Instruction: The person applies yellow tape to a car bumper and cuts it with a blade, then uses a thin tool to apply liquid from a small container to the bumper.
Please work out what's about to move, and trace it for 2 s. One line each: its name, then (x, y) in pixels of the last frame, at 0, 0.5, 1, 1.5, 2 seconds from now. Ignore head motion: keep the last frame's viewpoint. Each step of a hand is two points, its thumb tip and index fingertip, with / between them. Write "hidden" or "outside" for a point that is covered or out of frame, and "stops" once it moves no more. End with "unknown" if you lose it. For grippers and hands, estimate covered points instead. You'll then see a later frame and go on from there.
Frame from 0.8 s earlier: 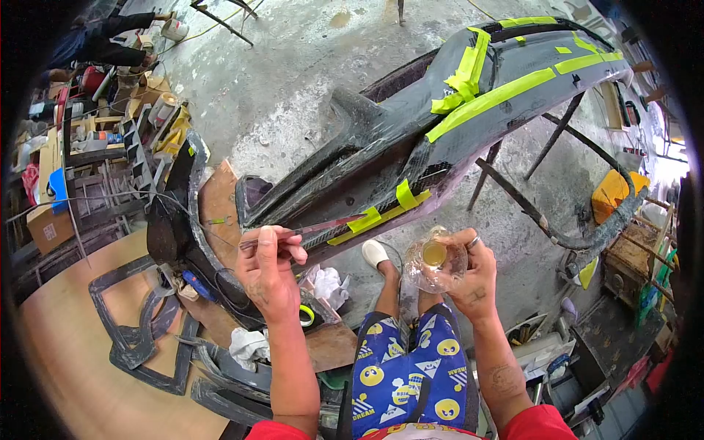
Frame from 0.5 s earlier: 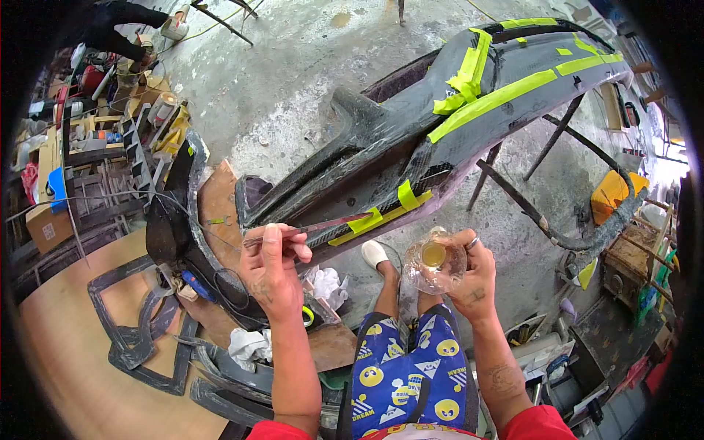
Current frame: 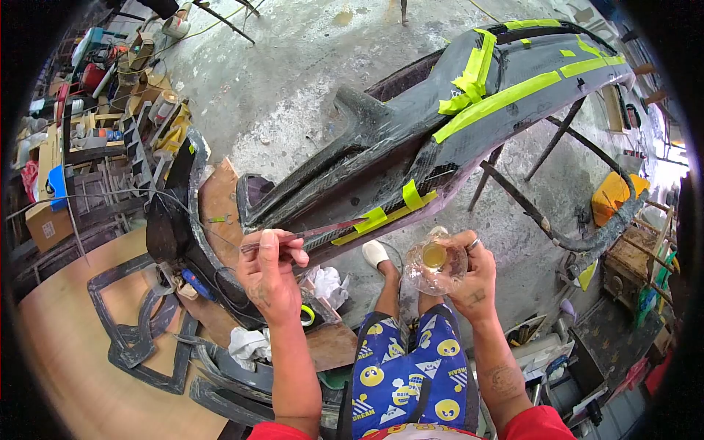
thin long-handled brush: (305, 233) (280, 268) (233, 433) outside hidden
small clear plastic cup: (435, 262) (434, 306) (469, 439) (639, 359) (660, 345)
left hand: (266, 233)/(278, 231) (228, 271)/(244, 270) (190, 434)/(206, 425) unknown
right hand: (421, 269)/(439, 244) (426, 313)/(443, 287) outside/(482, 426) (631, 369)/(643, 345) (652, 362)/(666, 332)

